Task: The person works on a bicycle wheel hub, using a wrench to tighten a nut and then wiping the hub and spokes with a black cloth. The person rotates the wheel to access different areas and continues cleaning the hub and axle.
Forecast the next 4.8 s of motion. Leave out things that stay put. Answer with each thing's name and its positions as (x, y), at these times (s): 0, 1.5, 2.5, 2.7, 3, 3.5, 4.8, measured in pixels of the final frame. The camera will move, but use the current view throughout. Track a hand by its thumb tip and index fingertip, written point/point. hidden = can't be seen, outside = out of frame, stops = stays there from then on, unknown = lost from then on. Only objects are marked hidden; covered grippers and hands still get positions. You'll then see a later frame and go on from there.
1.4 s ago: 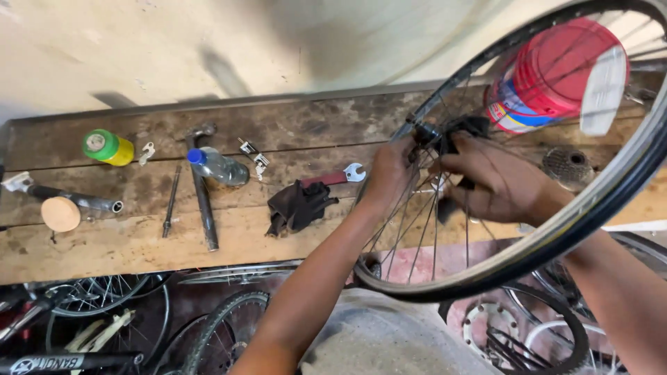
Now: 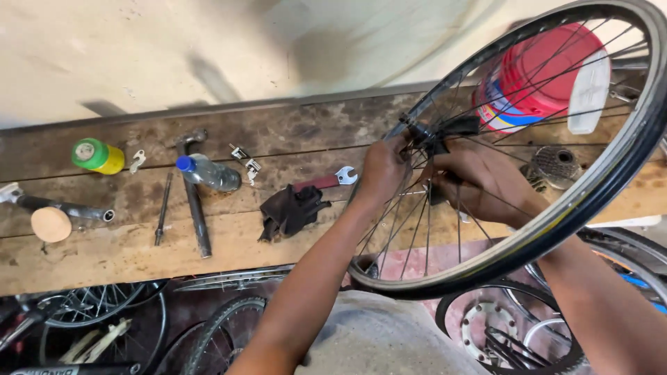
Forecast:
bicycle wheel with yellow rim tape: (469, 148) (433, 124) (391, 125) (405, 128) (414, 126) (423, 125) (395, 123)
black wiping cloth: (448, 146) (405, 147) (453, 191) (492, 150) (428, 144) (411, 130) (392, 144)
left hand: (418, 158)/(417, 146) (397, 114)/(397, 115) (384, 131)/(363, 105) (384, 143)/(378, 117) (386, 146)/(381, 119) (377, 152)/(372, 128) (366, 137)/(362, 120)
right hand: (436, 190)/(434, 187) (397, 194)/(405, 197) (464, 192)/(450, 176) (466, 181)/(509, 137) (418, 195)/(420, 189) (423, 171)/(421, 165) (396, 162)/(400, 158)

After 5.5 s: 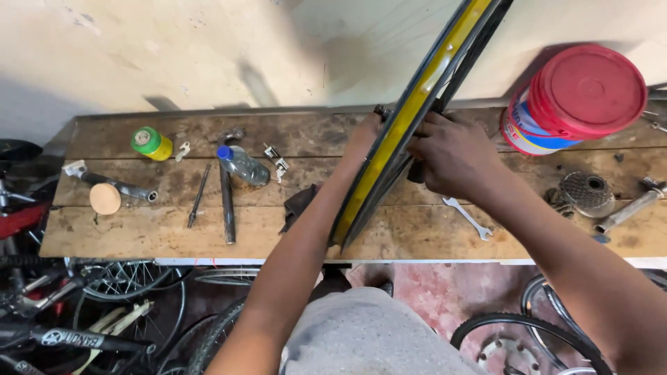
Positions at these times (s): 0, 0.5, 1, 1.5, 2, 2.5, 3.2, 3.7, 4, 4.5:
bicycle wheel with yellow rim tape: (413, 123) (404, 128) (405, 142) (405, 139) (439, 132) (435, 129) (455, 151) (454, 154) (444, 147) (443, 142)
black wiping cloth: (421, 151) (426, 127) (410, 174) (407, 172) (524, 175) (474, 126) (475, 181) (462, 175) (456, 172) (454, 177)
left hand: (392, 132)/(378, 120) (393, 140)/(390, 126) (393, 156)/(370, 121) (388, 145)/(378, 120) (427, 138)/(420, 112) (410, 136)/(403, 113) (432, 155)/(442, 122) (441, 150)/(439, 118) (435, 202)/(437, 123) (431, 184)/(433, 126)
right hand: (429, 156)/(420, 158) (412, 162)/(402, 165) (436, 175)/(426, 194) (413, 162)/(421, 166) (565, 180)/(580, 208) (466, 142)/(470, 151) (457, 195)/(463, 190) (441, 184)/(466, 175) (436, 182)/(454, 169) (433, 188)/(437, 182)

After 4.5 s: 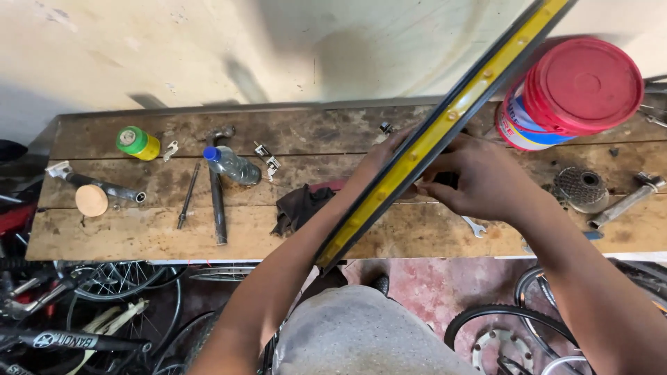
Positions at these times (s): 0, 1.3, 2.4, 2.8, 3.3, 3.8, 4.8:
bicycle wheel with yellow rim tape: (432, 141) (435, 140) (422, 139) (428, 140) (436, 144) (473, 159) (503, 200)
black wiping cloth: (443, 177) (446, 176) (550, 159) (502, 132) (501, 137) (472, 155) (485, 197)
left hand: (420, 185)/(422, 123) (431, 181)/(430, 122) (408, 127)/(419, 124) (435, 143)/(436, 128) (421, 158)/(424, 121) (425, 192)/(444, 132) (455, 205)/(470, 164)
right hand: (422, 189)/(426, 182) (436, 188)/(431, 176) (564, 161)/(608, 146) (502, 140)/(525, 99) (486, 139)/(498, 116) (467, 178)/(480, 137) (498, 204)/(476, 201)

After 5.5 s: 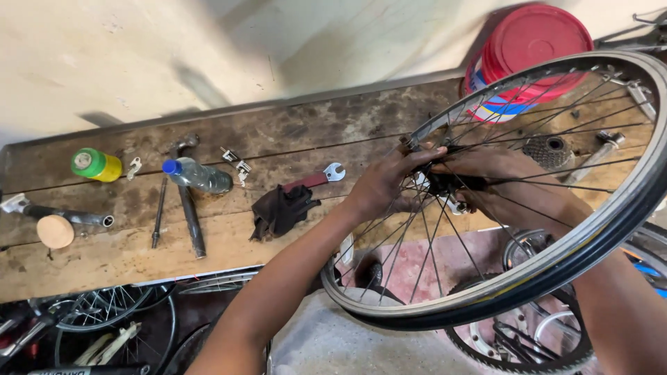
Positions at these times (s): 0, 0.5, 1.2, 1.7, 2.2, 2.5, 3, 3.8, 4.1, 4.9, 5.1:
bicycle wheel with yellow rim tape: (469, 185) (453, 172) (446, 132) (392, 119) (384, 127) (382, 122) (379, 130) (359, 117) (370, 117) (384, 141) (384, 142)
black wiping cloth: (450, 182) (443, 173) (433, 132) (408, 125) (413, 162) (462, 177) (498, 182) (388, 122) (392, 131) (373, 134) (371, 133)
left hand: (426, 209)/(441, 152) (416, 202)/(422, 144) (383, 153)/(403, 117) (344, 133)/(361, 97) (367, 139)/(335, 111) (352, 133)/(344, 102) (371, 145)/(319, 80) (352, 140)/(352, 97) (345, 142)/(359, 101) (347, 158)/(370, 110) (334, 163)/(361, 108)
right hand: (456, 192)/(433, 172) (455, 182)/(427, 166) (441, 145)/(433, 142) (390, 137)/(396, 141) (408, 160)/(410, 153) (498, 167)/(514, 165) (526, 156)/(545, 159) (387, 155)/(392, 130) (396, 150)/(389, 116) (382, 164)/(395, 145) (379, 168)/(389, 151)

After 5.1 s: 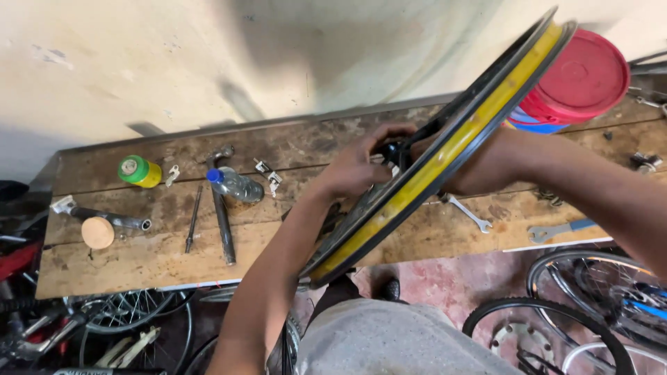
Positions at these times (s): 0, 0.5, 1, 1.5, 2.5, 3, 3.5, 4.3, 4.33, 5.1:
bicycle wheel with yellow rim tape: (429, 158) (417, 158) (425, 152) (416, 154) (408, 149) (393, 152) (386, 157) (424, 151) (426, 151) (459, 181)
black wiping cloth: (415, 149) hidden hidden hidden hidden (492, 166) (483, 172) (487, 148) (488, 148) (467, 164)
left hand: (380, 177)/(408, 126) (377, 174)/(401, 128) (386, 168)/(408, 119) (392, 169)/(401, 121) (387, 161)/(394, 127) (393, 178)/(386, 128) (381, 159)/(365, 138) (416, 171)/(412, 121) (415, 171)/(413, 122) (408, 183)/(420, 135)
right hand: (421, 183)/(432, 167) (402, 188)/(407, 176) (415, 177)/(422, 166) (413, 170)/(419, 162) (408, 163)/(415, 154) (486, 152)/(490, 132) (509, 159)/(520, 153) (485, 172)/(509, 132) (482, 174)/(506, 129) (475, 192)/(464, 161)

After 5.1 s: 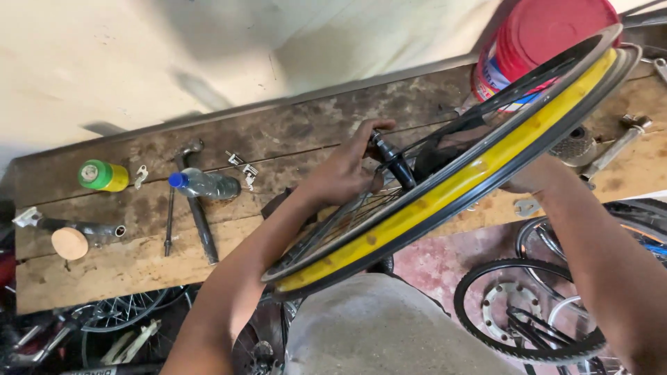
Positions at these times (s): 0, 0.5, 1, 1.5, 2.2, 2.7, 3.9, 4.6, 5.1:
bicycle wheel with yellow rim tape: (432, 175) (428, 172) (427, 178) (433, 181) (420, 109) (436, 115) (431, 136) (448, 139) (437, 129)
black wiping cloth: (443, 151) (426, 164) (435, 162) (441, 163) (431, 128) (443, 140) (443, 168) (457, 188) (456, 174)
left hand: (379, 180)/(390, 126) (377, 182)/(388, 127) (375, 182)/(389, 129) (387, 199)/(388, 127) (323, 175)/(313, 163) (401, 160)/(393, 156) (390, 172)/(379, 175) (384, 178)/(388, 186) (396, 170)/(388, 176)
right hand: (453, 181)/(441, 147) (448, 179)/(430, 151) (447, 200)/(426, 173) (421, 196)/(425, 170) (410, 154)/(419, 167) (456, 180)/(453, 163) (455, 207)/(433, 167) (469, 220)/(442, 168) (442, 211)/(438, 176)

